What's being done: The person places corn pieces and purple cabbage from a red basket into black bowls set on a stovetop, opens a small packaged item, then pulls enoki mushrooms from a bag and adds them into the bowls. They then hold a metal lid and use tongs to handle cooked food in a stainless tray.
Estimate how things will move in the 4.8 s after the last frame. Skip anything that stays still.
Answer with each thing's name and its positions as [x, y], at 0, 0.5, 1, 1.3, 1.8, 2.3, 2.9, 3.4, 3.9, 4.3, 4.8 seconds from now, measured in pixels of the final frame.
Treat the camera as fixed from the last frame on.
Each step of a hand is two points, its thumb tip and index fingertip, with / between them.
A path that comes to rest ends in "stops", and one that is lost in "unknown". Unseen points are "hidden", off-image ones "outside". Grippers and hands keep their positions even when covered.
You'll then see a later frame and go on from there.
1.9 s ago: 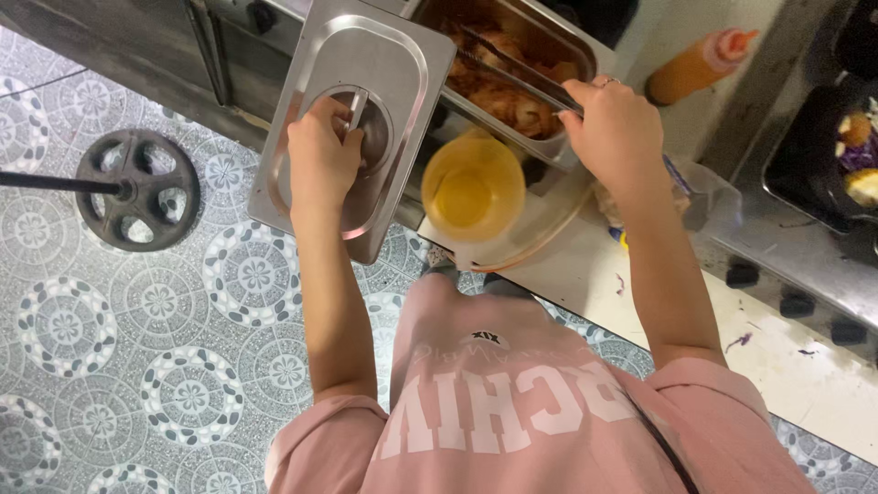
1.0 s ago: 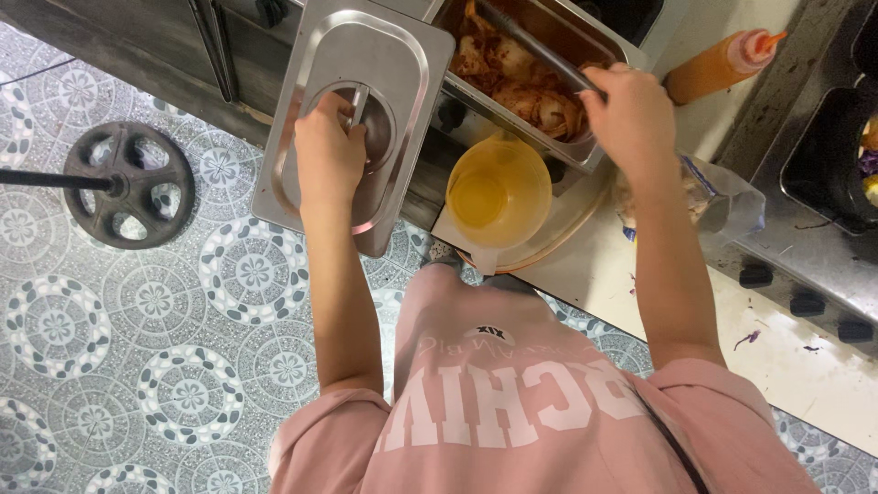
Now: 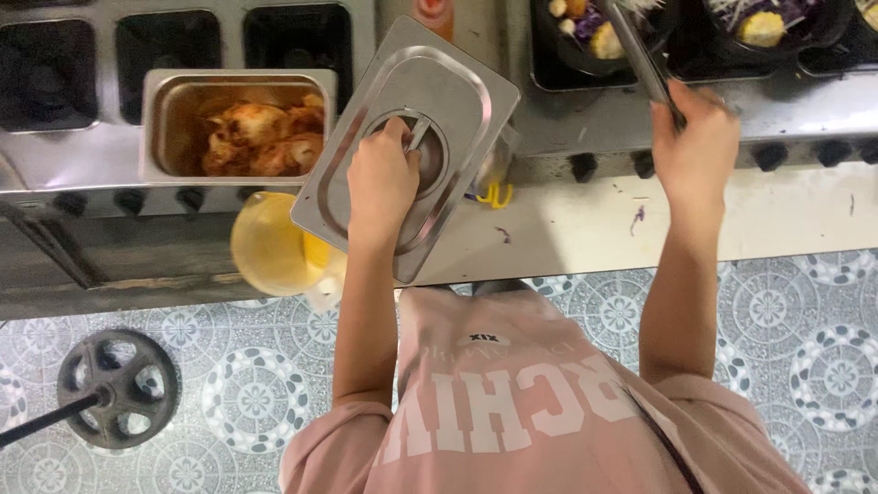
stainless steel lid: [406, 151] [416, 161] [209, 220] [155, 255] [167, 229] [171, 217] [172, 215] [172, 215] [176, 213] [168, 192] [338, 150]
metal tongs: [645, 62] [636, 37] [365, 82] [319, 109] [328, 118] [335, 121] [333, 126] [341, 132] [322, 130] [363, 115] [571, 118]
small red kimchi piece: [437, 36] outside stops
pale orange kimchi piece: hidden hidden hidden hidden [217, 120] [217, 120] [217, 120] [231, 119] [224, 109] [248, 70] [482, 18]
left hand: [415, 154]/[404, 138] [425, 161]/[415, 148] [211, 221]/[197, 208] [162, 247]/[143, 243] [172, 228]/[157, 221] [175, 217]/[162, 211] [176, 214]/[163, 209] [176, 214]/[160, 208] [180, 211]/[165, 205] [172, 189]/[159, 181] [348, 150]/[337, 138]
right hand: [661, 110]/[661, 94] [646, 76]/[651, 51] [410, 109]/[403, 75] [340, 124]/[339, 101] [346, 131]/[345, 113] [355, 128]/[378, 135] [350, 129]/[376, 146] [355, 134]/[375, 149] [337, 136]/[347, 136] [402, 145]/[406, 138] [596, 164]/[590, 160]

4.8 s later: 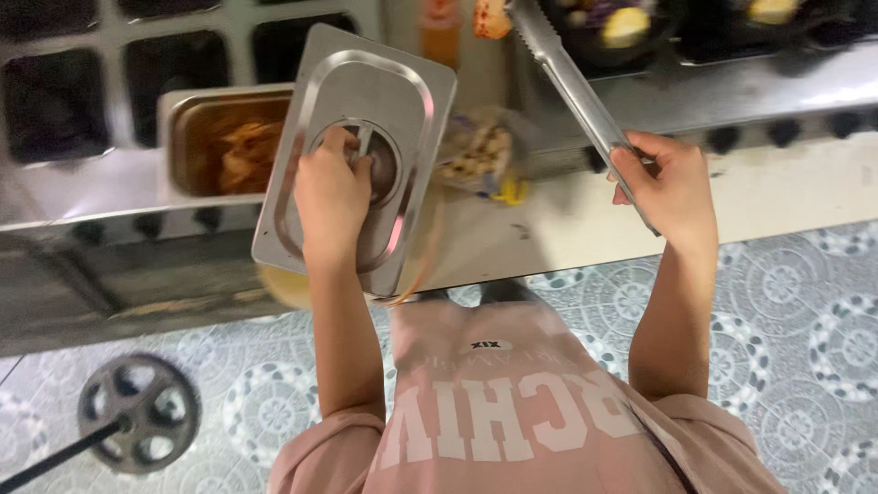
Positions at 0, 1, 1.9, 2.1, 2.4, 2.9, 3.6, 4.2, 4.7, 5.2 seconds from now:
stainless steel lid: [355, 159] [585, 142] [434, 164] [324, 216] [213, 289] [196, 275] [199, 255] [203, 247] stops
metal tongs: [587, 110] [790, 60] [577, 89] [464, 114] [382, 119] [345, 130] [347, 121] [359, 106] [362, 117] [350, 121]
pale orange kimchi piece: [491, 16] hidden outside stops
left hand: [365, 159]/[353, 147] [593, 144]/[586, 127] [441, 164]/[429, 153] [330, 211]/[311, 204] [221, 286]/[203, 285] [203, 271]/[187, 268] [201, 253]/[186, 249] [204, 244]/[189, 240] stops
right hand: [616, 154]/[608, 150] [795, 99]/[825, 82] [623, 132]/[626, 111] [516, 147]/[516, 122] [425, 138]/[420, 110] [369, 132]/[381, 125] [369, 124]/[375, 114] [389, 128]/[390, 112] [391, 136]/[380, 109] [367, 131]/[370, 117]

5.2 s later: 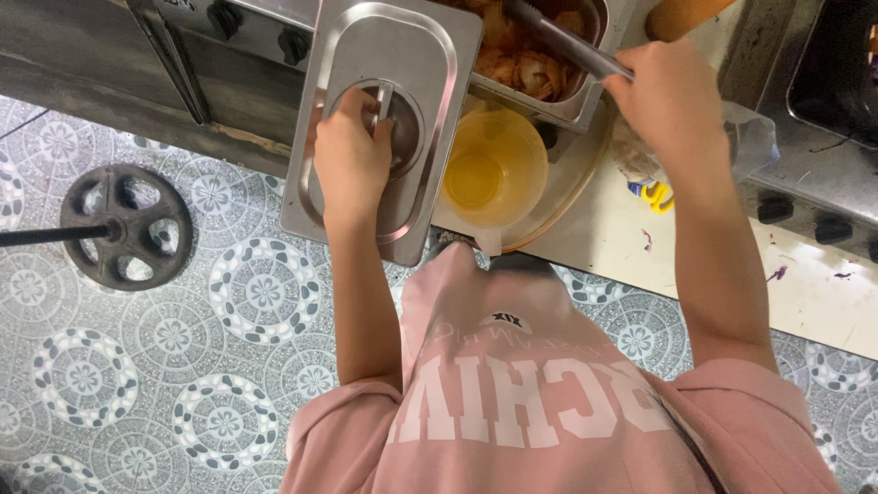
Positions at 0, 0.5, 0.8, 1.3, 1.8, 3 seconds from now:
stainless steel lid: [381, 123] [431, 105] [560, 89] [759, 93] [768, 110] [372, 137]
metal tongs: [593, 59] [678, 71] outside outside outside [578, 39]
orange kimchi piece: [497, 22] outside outside outside outside hidden
left hand: [385, 121]/[373, 109] [433, 106]/[424, 89] [568, 97]/[562, 78] [776, 96]/[770, 79] [786, 107]/[778, 92] [382, 132]/[364, 124]
right hand: [607, 80]/[616, 66] [698, 116]/[698, 101] [877, 141]/[872, 132] outside outside [612, 60]/[614, 39]

